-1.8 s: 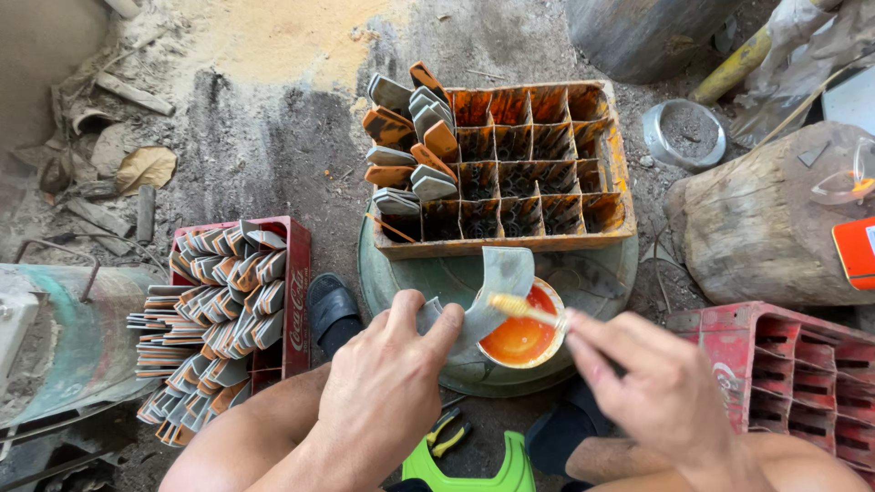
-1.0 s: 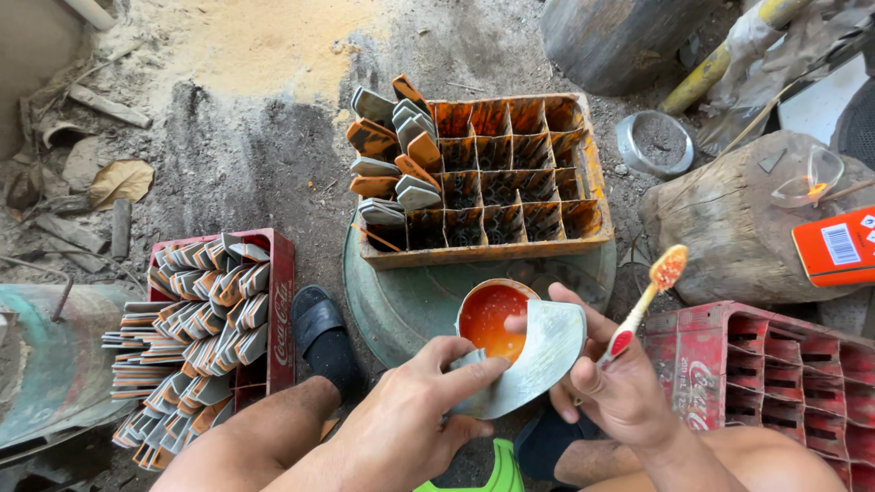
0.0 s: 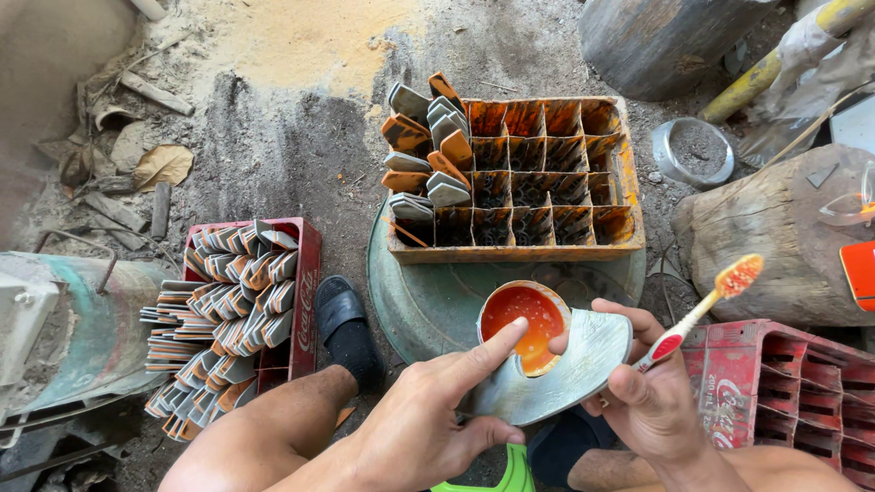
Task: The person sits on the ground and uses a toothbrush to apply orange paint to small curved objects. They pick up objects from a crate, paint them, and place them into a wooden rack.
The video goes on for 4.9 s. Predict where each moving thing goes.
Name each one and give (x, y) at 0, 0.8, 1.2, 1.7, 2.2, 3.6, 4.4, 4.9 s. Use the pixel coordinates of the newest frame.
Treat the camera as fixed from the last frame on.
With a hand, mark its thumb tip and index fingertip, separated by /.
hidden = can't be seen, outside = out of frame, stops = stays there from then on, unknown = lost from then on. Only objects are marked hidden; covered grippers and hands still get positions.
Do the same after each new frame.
white and red toothbrush: (684, 327) (684, 287) (866, 342) outside outside outside (852, 347) (840, 347)
light grey curved flat piece: (567, 373) (500, 319) (424, 224) (424, 214) (418, 220) (423, 233) (425, 231) (435, 233)
left hand: (518, 448)/(518, 321) (445, 365)/(437, 293) (403, 231)/(380, 183) (422, 212)/(395, 202) (411, 213)/(388, 206) (428, 233)/(407, 220) (433, 228)/(406, 218) (449, 231)/(424, 226)
right hand: (629, 378)/(602, 304) (698, 302)/(648, 249) outside/(818, 250) (871, 341)/(817, 284) outside/(832, 287) (793, 355)/(757, 299) (766, 359)/(741, 303) (750, 360)/(729, 303)

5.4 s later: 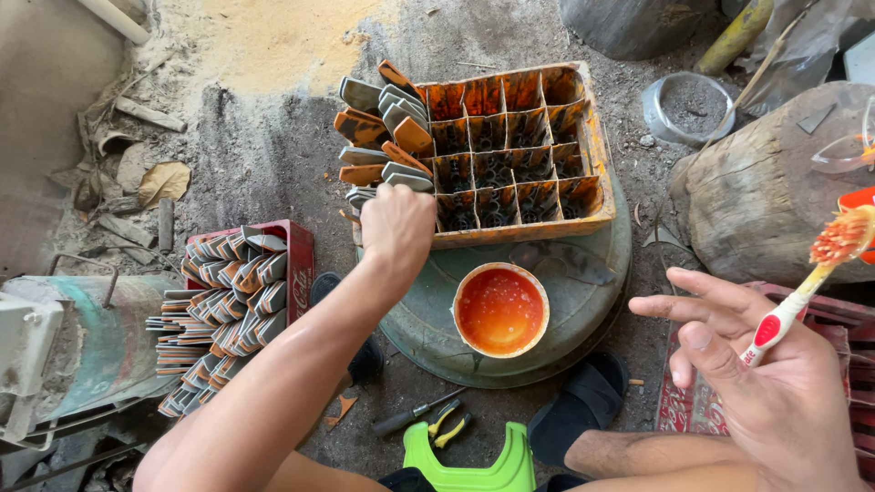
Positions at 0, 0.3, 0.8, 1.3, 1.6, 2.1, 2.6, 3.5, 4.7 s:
white and red toothbrush: (783, 313) (795, 311) (847, 323) (658, 271) (505, 307) (495, 337) (474, 367) (485, 363) (532, 302)
orange and black curved flat piece: (565, 260) (565, 260) (593, 268) (564, 331) (402, 408) (375, 374) (349, 354) (427, 345) (434, 345)
left hand: (415, 215)/(409, 214) (423, 262)/(420, 245) (575, 260)/(570, 260) (532, 367)/(527, 341) (423, 435)/(396, 410) (392, 417)/(377, 367) (379, 401)/(360, 356) (431, 391)/(431, 365) (423, 411)/(423, 391)
right hand: (693, 331)/(676, 281) (700, 332)/(683, 280) (736, 324)/(732, 276) (658, 297)/(667, 279) (523, 332)/(511, 297) (504, 348)/(499, 336) (483, 386)/(481, 362) (503, 396)/(491, 358) (540, 330)/(536, 294)

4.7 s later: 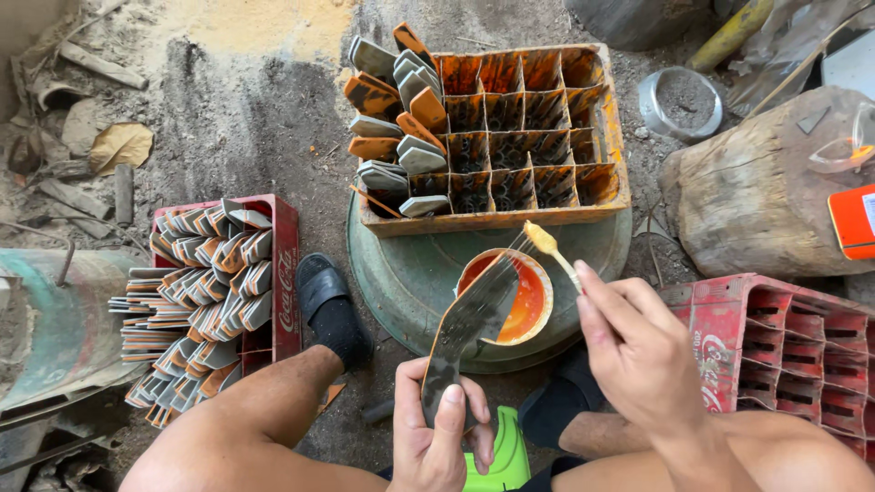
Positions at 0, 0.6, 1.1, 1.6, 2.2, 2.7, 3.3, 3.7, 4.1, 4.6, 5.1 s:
white and red toothbrush: (576, 279) (541, 326) (530, 337) (501, 354) (477, 383) (544, 293) (624, 272) (569, 290) (590, 261) (613, 247) (563, 265)
orange and black curved flat piece: (468, 321) (455, 324) (449, 333) (455, 339) (454, 335) (446, 332) (450, 318) (486, 324) (482, 311) (491, 319) (482, 300)
left hand: (452, 389)/(449, 370) (447, 383)/(444, 372) (401, 393)/(439, 381) (379, 407)/(444, 376) (375, 414)/(445, 375) (373, 410)/(432, 378) (415, 379)/(432, 354) (459, 391)/(423, 359) (456, 378)/(426, 346) (458, 390)/(428, 357) (453, 361)/(428, 336)
right hand: (582, 308)/(582, 271) (563, 359)/(542, 327) (549, 363)/(532, 326) (533, 378)/(505, 345) (517, 395)/(488, 365) (548, 331)/(538, 293) (631, 299)/(635, 255) (597, 322)/(577, 283) (621, 301)/(601, 265) (630, 279)/(623, 236) (573, 307)/(566, 267)

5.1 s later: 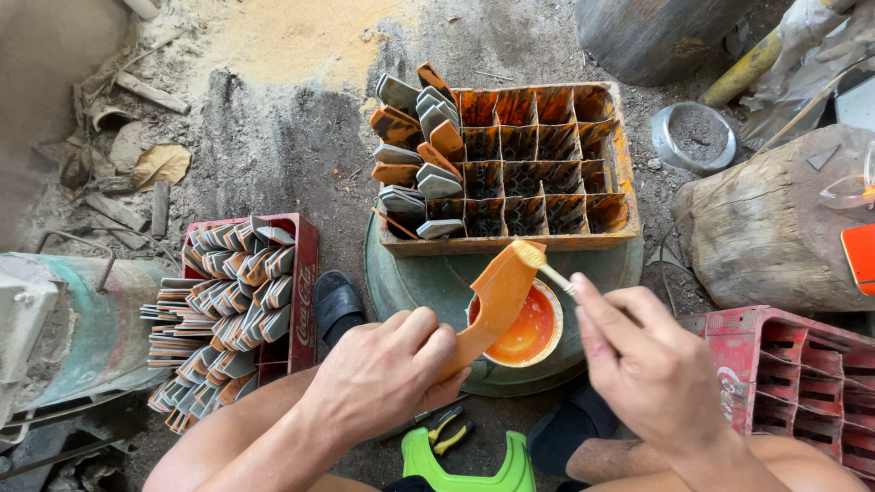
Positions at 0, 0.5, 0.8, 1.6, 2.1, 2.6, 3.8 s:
white and red toothbrush: (567, 287) (615, 260) (560, 304) (520, 347) (580, 363) (567, 334) (500, 369)
orange and black curved flat piece: (489, 318) (489, 322) (487, 314) (485, 303) (501, 350) (505, 347) (398, 333)
left hand: (461, 377)/(437, 351) (461, 387)/(436, 350) (472, 380)/(436, 338) (448, 347)/(437, 283) (454, 385)/(467, 297) (543, 445)/(489, 325) (434, 374)/(422, 335)
right hand: (577, 328)/(570, 289) (618, 292)/(618, 253) (582, 341)/(570, 304) (545, 378)/(522, 341) (554, 403)/(549, 352) (514, 382)/(532, 369) (505, 386)/(506, 367)

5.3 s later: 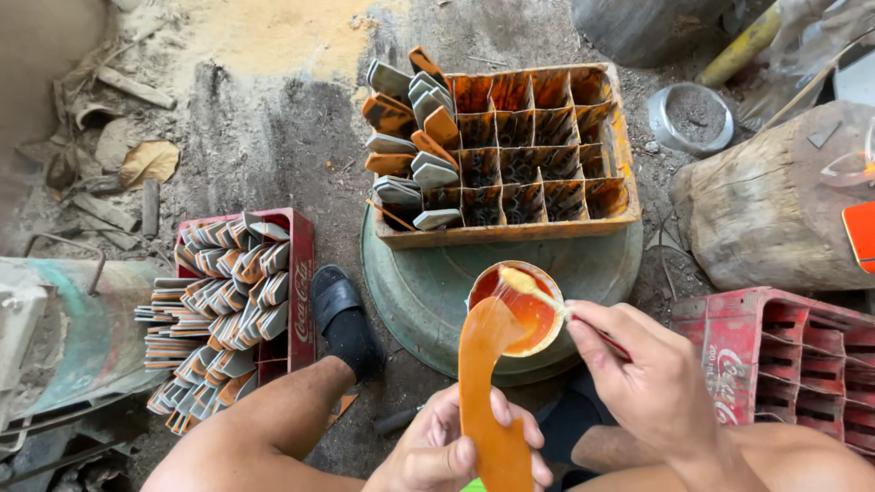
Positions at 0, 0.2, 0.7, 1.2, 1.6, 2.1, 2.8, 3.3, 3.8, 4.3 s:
white and red toothbrush: (563, 312) (537, 360) (564, 318) (536, 370) (560, 326) (569, 337) (582, 327) (563, 366) (566, 337) (555, 360)
orange and black curved flat piece: (480, 392) (485, 394) (489, 403) (477, 395) (469, 395) (490, 354) (485, 348) (483, 360) (476, 365) (481, 358)
left hand: (465, 447)/(502, 415) (476, 456)/(507, 423) (484, 464)/(512, 435) (479, 460)/(505, 424) (470, 465)/(495, 423) (461, 401)/(466, 352) (453, 396)/(458, 349) (450, 401)/(461, 355) (438, 403)/(465, 360) (442, 410)/(462, 360)
right hand: (576, 341)/(573, 318) (549, 374)/(543, 349) (576, 342)/(577, 320) (550, 380)/(545, 352) (571, 356)/(571, 331) (582, 360)/(580, 337) (594, 350)/(592, 323) (578, 367)/(574, 344) (581, 352)/(581, 332) (570, 368)/(566, 339)

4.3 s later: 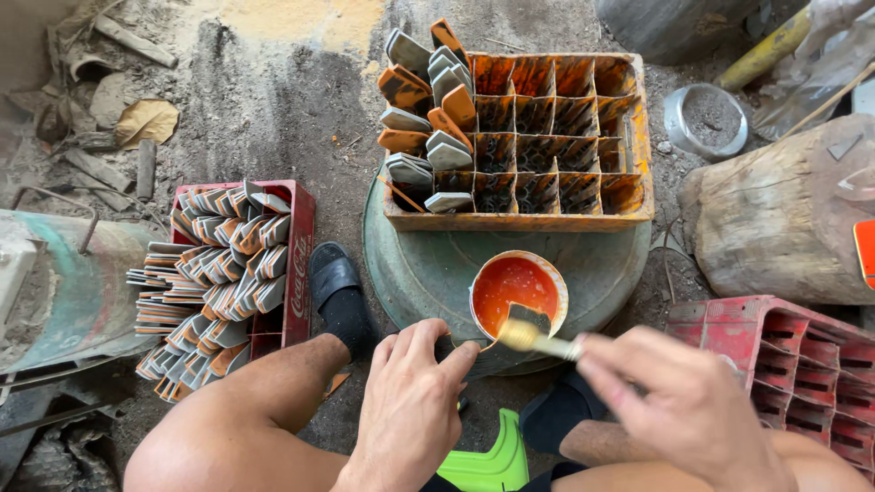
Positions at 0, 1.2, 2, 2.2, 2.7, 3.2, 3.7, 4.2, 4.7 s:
white and red toothbrush: (571, 351) (576, 352) (672, 324) (644, 337) (656, 314) (746, 321) (747, 341) (741, 353) (726, 349)
orange and black curved flat piece: (492, 344) (489, 337) (514, 359) (553, 395) (520, 372) (442, 170) (455, 160) (453, 158) (460, 169)
left hand: (450, 394)/(473, 345) (469, 386)/(467, 335) (482, 413)/(491, 361) (515, 456)/(533, 389) (479, 421)/(465, 318) (432, 170)/(393, 127) (450, 135)/(410, 117) (439, 138)/(402, 123) (456, 144)/(417, 114)
right hand: (586, 360)/(585, 331) (587, 366)/(583, 342) (599, 343)/(602, 266) (602, 404)/(564, 327) (662, 350)/(588, 291) (727, 347)/(659, 274) (725, 358)/(657, 298) (707, 370)/(655, 312) (698, 372)/(642, 314)

